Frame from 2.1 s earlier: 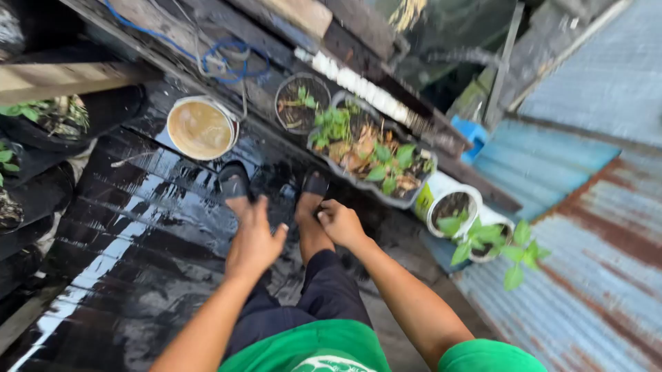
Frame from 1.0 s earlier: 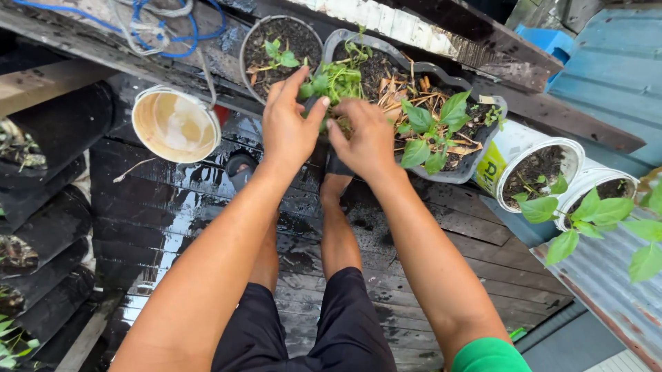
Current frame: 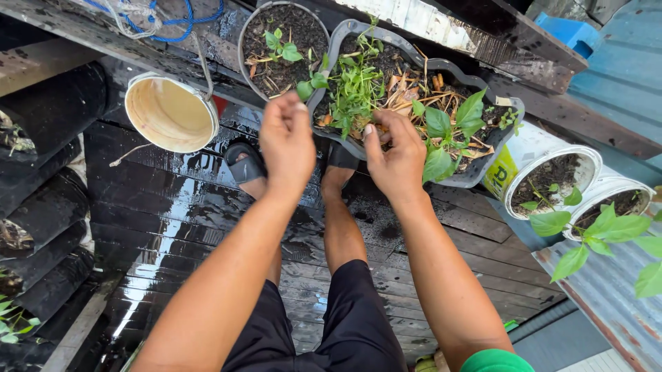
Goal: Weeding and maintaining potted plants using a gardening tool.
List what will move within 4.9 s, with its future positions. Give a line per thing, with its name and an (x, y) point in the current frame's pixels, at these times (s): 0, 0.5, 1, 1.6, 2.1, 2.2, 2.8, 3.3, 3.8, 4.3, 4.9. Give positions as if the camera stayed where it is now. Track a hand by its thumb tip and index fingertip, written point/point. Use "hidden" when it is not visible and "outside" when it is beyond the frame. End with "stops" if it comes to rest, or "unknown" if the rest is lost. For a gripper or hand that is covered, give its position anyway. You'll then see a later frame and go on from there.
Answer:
small green seedling: (312, 84) (312, 84) (321, 91) (326, 88) (359, 48) (360, 48) (378, 48) (395, 53) (227, 191) outside outside
left hand: (302, 106)/(299, 98) (371, 137)/(364, 96) (387, 144)/(381, 126) (395, 151)/(387, 127) (396, 155)/(378, 105) (396, 154)/(377, 104) (399, 152)/(378, 105) (398, 155)/(371, 110) (301, 250)/(283, 223) (220, 327)/(212, 312) outside
right hand: (370, 128)/(376, 116) (386, 130)/(387, 121) (343, 101)/(340, 75) (347, 95)/(341, 76) (355, 69)/(362, 58) (355, 71)/(362, 61) (367, 65)/(374, 61) (376, 75)/(383, 72) (276, 179)/(277, 173) (130, 327)/(125, 332) outside

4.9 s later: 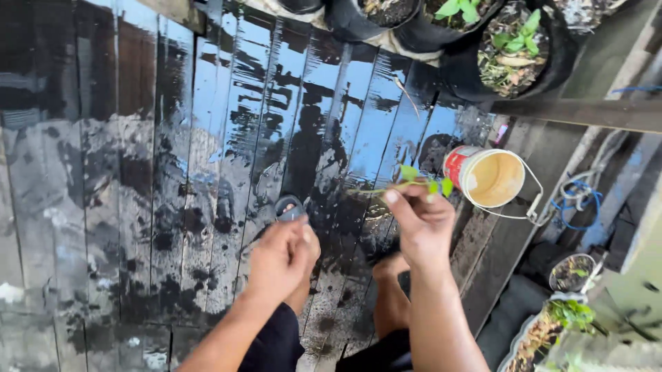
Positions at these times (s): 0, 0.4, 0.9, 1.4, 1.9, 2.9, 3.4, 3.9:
small green seedling: (422, 182) (426, 155) (546, 30) outside outside outside outside outside
left hand: (309, 238)/(306, 227) (365, 164)/(368, 141) (495, 43)/(510, 17) outside outside outside outside outside
right hand: (394, 197)/(400, 192) (390, 169)/(396, 164) (507, 42)/(518, 36) outside outside outside outside outside

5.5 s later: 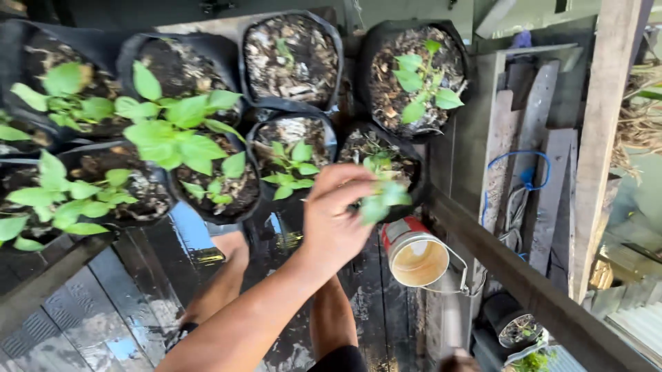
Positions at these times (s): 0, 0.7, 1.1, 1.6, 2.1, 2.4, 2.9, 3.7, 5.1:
small green seedling: (383, 194) (195, 336) outside (194, 252) (225, 147) (224, 154) (229, 151) (222, 114) (251, 104)
rusty curved sickle: (452, 322) (295, 318) (301, 329) (312, 293) (349, 120) (330, 91) (336, 96) (322, 107) (336, 87)
left hand: (389, 201)/(380, 188) (223, 314)/(208, 300) (224, 360)/(215, 355) (221, 247)/(213, 232) (246, 151)/(244, 152) (247, 153)/(244, 150) (252, 150)/(248, 148) (246, 117)/(243, 113) (262, 96)/(262, 81)
right hand: (449, 358)/(446, 359) (312, 336)/(300, 326) (295, 361)/(291, 343) (322, 352)/(325, 333) (337, 188)/(341, 172) (322, 147)/(320, 130) (327, 156)/(325, 140) (336, 166)/(334, 151) (340, 147)/(336, 132)

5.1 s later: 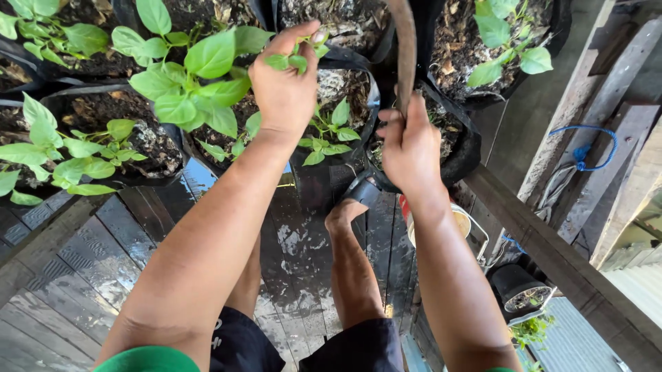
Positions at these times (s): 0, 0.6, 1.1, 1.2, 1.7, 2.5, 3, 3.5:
small green seedling: (296, 55) (291, 22) (277, 29) (276, 28) (265, 25) (248, 28) (247, 31) (250, 33)
rusty curved sickle: (405, 36) (397, 38) (379, 48) (379, 48) (390, 66) (377, 56) (422, 59) (400, 66)
left hand: (310, 44)/(313, 23) (310, 13)/outside (298, 13)/(297, 5) (296, 15)/(296, 7) (292, 25)/(287, 11) (286, 20)/(286, 13) (283, 27)/(281, 16) (283, 25)/(280, 16)
right hand: (400, 117)/(398, 98) (392, 108)/(391, 85) (384, 119)/(383, 98) (386, 126)/(384, 106) (393, 144)/(392, 124) (383, 137)/(381, 111) (403, 145)/(404, 115) (388, 151)/(393, 118)

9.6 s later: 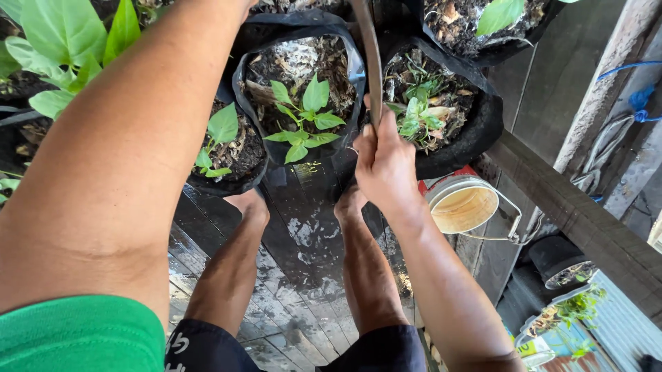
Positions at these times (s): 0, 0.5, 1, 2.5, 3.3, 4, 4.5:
rusty curved sickle: (368, 41) (339, 27) (436, 12) outside (319, 86) (437, 145) (374, 29)
right hand: (368, 129)/(372, 98) (344, 95)/(344, 59) (405, 89)/(404, 50) (301, 33)/(300, 18) (334, 209)/(354, 164) (433, 256)/(440, 222) (371, 119)/(367, 95)

